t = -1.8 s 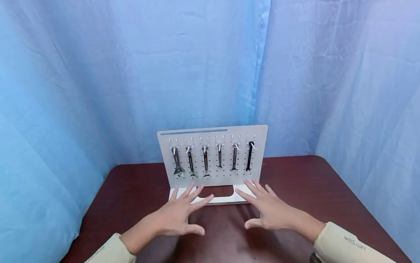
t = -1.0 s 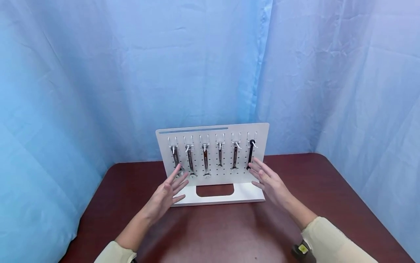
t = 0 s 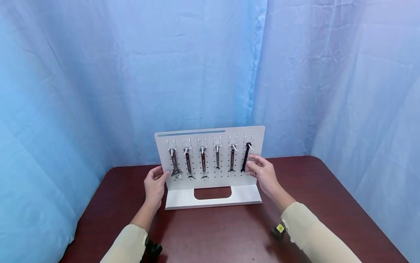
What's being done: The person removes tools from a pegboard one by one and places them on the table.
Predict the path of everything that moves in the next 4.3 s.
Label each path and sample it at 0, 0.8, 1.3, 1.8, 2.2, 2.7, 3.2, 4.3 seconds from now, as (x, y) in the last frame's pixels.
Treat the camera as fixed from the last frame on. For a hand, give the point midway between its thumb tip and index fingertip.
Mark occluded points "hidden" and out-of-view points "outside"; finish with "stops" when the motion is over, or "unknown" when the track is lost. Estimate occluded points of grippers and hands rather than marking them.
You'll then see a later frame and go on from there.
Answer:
purple combination wrench: (246, 157) (246, 161) (249, 164) (254, 169) (258, 173) (270, 178) (269, 190) (265, 188)
left hand: (170, 168) (175, 177) stops
right hand: (250, 158) (248, 159) (250, 161) (255, 165) (258, 168) (270, 173) (269, 185) (267, 183)

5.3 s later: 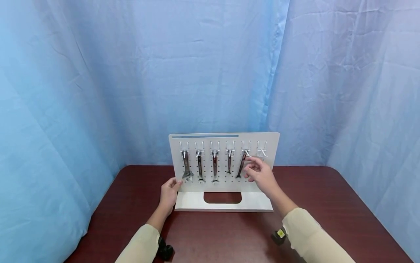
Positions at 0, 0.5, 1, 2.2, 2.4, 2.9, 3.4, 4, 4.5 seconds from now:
medium silver combination wrench: (242, 164) (242, 168) (248, 171) (255, 181) (258, 184) (276, 190) (285, 197) stops
right hand: (248, 163) (245, 166) (249, 169) (256, 177) (258, 180) (276, 185) (286, 193) (287, 196) (288, 198)

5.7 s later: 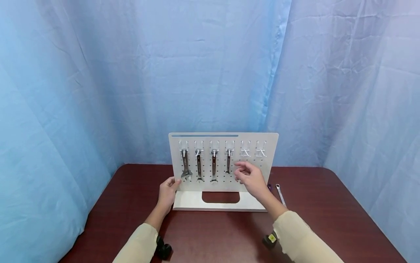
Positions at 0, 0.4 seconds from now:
right hand: (238, 168) (231, 162)

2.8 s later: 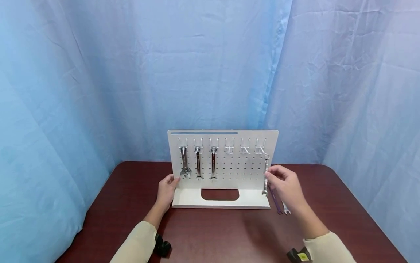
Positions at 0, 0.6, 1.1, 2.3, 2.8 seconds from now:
small silver combination wrench: (266, 175) (288, 189) (291, 195) hidden (292, 198)
right hand: (267, 172) (289, 186) (294, 193) (272, 184) (238, 173)

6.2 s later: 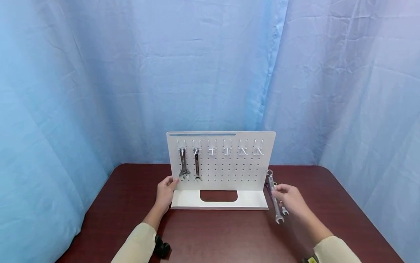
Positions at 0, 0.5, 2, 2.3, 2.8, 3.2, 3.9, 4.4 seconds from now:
large silver combination wrench: (274, 197) (295, 196) (297, 197) stops
long silver combination wrench: (197, 164) (197, 164) (197, 164) (197, 164) (197, 164) (197, 164) (193, 169) (193, 176)
right hand: (274, 191) (295, 190) (297, 189) (274, 179) (224, 172) (207, 165) (196, 166) (195, 171)

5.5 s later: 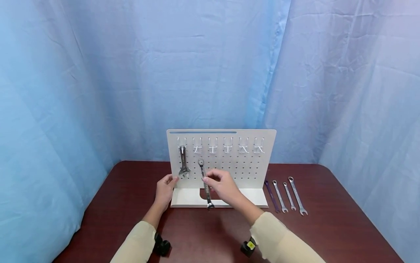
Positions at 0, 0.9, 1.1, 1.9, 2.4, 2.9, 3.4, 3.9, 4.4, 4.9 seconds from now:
long silver combination wrench: (205, 184) (286, 194) (298, 194) (307, 194) stops
silver adjustable wrench: (184, 161) (184, 161) (184, 161) (184, 161) (184, 161) (184, 161) (184, 161) (184, 161) (179, 165) (181, 170)
right hand: (207, 179) (284, 187) (298, 187) (308, 190) (309, 191) (273, 176) (209, 174) (191, 166) (181, 171) (183, 176)

